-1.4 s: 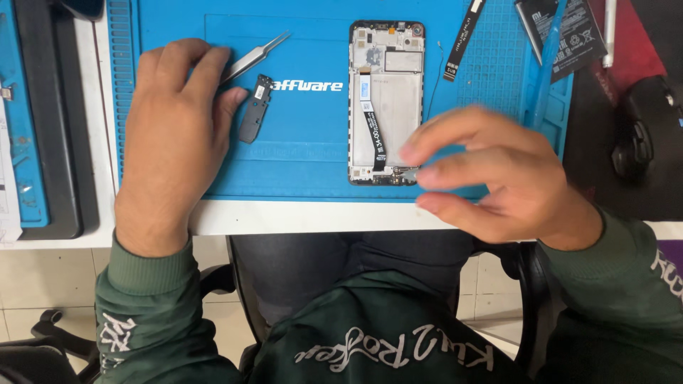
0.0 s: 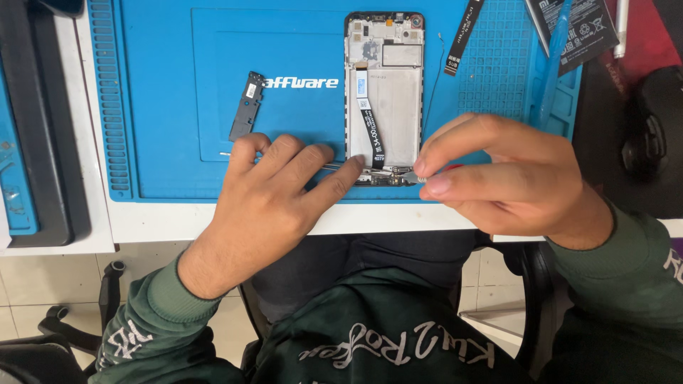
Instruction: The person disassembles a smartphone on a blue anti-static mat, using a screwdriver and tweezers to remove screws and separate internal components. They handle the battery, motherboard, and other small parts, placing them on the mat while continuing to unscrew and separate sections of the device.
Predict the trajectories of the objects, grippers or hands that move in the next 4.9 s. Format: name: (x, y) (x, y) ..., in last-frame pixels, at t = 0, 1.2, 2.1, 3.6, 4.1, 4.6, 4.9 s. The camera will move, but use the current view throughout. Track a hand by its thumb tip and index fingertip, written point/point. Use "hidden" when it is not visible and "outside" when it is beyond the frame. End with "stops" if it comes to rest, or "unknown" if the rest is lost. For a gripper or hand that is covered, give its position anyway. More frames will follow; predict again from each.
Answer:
metal tweezers: (293, 162) (243, 20) (134, 34) (116, 40) (384, 164) (467, 46) (491, 49)
red-capped precision screwdriver: (432, 175) (555, 70) (654, 48) hidden (672, 63) stops
opened smartphone frame: (384, 99) (384, 99) (384, 99) (384, 99) (384, 99) (400, 103) (396, 86)
blue toothbrush: (556, 48) hidden (643, 41) (664, 33) stops
left hand: (322, 187)/(356, 160) (249, 31)/(271, 20) (159, 49)/(142, 21) (96, 75)/(88, 48) (352, 206)/(345, 174) (371, 157)/(339, 87) (374, 130)/(334, 60)
right hand: (424, 189)/(425, 179) (548, 39)/outside (654, 21)/outside outside (427, 120)/(415, 105) (460, 98)/(449, 89) (473, 106)/(456, 91)

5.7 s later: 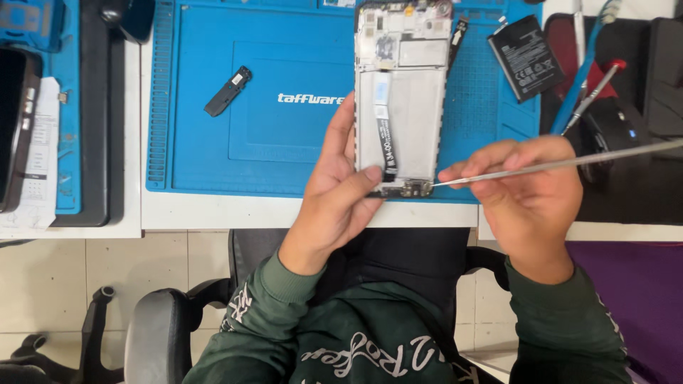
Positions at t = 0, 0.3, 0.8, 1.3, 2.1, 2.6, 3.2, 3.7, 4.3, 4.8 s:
metal tweezers: (560, 163) (531, 181) (528, 180) (521, 171) (533, 170) (529, 168) (531, 162) (526, 170) (513, 155) (500, 143)
opened smartphone frame: (400, 98) (399, 108) (399, 115) (399, 112) (388, 110) (388, 111) (383, 108) (375, 109) (367, 109) (296, 98)
left hand: (379, 173)/(356, 91) (384, 192)/(350, 106) (391, 203)/(353, 108) (391, 200)/(353, 106) (387, 199)/(336, 118) (387, 200)/(336, 118) (387, 195)/(334, 114) (385, 194)/(331, 115) (381, 192)/(326, 112) (332, 178)/(269, 101)
right hand: (477, 181)/(509, 169) (460, 188)/(488, 179) (453, 189)/(480, 179) (451, 188)/(476, 175) (473, 191)/(506, 169) (475, 187)/(500, 161) (465, 181)/(475, 172) (458, 186)/(468, 174) (471, 181)/(475, 166) (480, 178)/(489, 159)

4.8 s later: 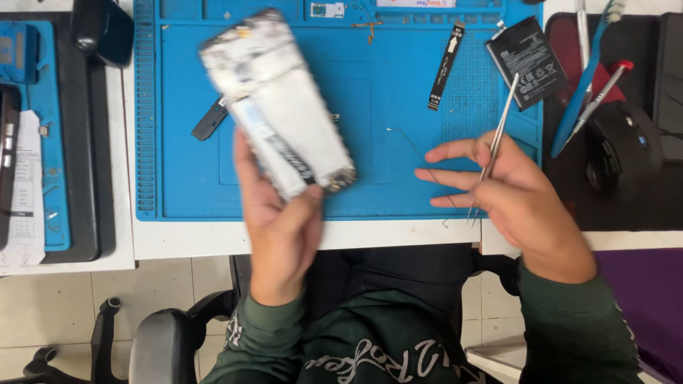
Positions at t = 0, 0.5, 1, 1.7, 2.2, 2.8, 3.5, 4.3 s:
metal tweezers: (494, 147) (495, 53) (579, 126) (563, 241) (554, 237) (542, 221) (537, 158) (514, 133)
opened smartphone frame: (280, 107) (285, 107) (336, 103) (348, 120) (353, 115) (356, 112) (376, 108) (360, 102)
left hand: (319, 192)/(251, 113) (315, 198)/(253, 107) (342, 213)/(289, 100) (367, 229)/(292, 130) (366, 228)/(293, 136) (364, 223)/(300, 131) (354, 230)/(320, 114) (346, 223)/(311, 101)
right hand: (474, 183)/(483, 164) (443, 88)/(470, 63) (647, 106)/(584, 116) (485, 220)/(536, 204) (478, 214)/(526, 201) (472, 203)/(515, 189) (470, 171)/(505, 157) (457, 167)/(476, 148)

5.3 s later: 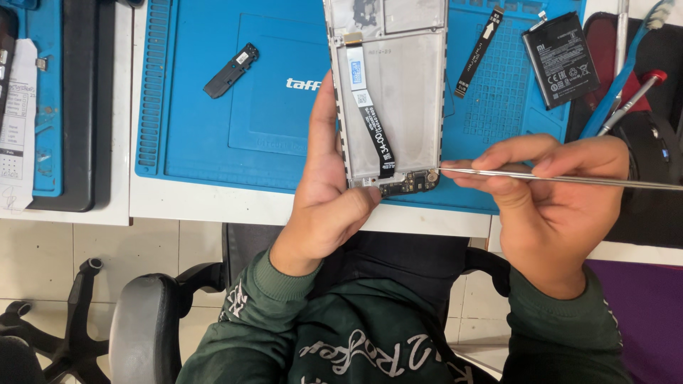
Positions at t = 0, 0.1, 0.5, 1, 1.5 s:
metal tweezers: (563, 179) (564, 187) (556, 148) (556, 137) (549, 143)
opened smartphone frame: (390, 73) (392, 73) (404, 80) (396, 77) (388, 75)
left hand: (367, 198)/(334, 72) (366, 198)/(334, 77) (365, 204)/(343, 85) (363, 205)/(341, 73) (371, 188)/(348, 65)
right hand: (500, 166)/(548, 159) (494, 170)/(542, 159) (492, 157)/(530, 144) (487, 155)/(515, 144) (487, 159)/(512, 148)

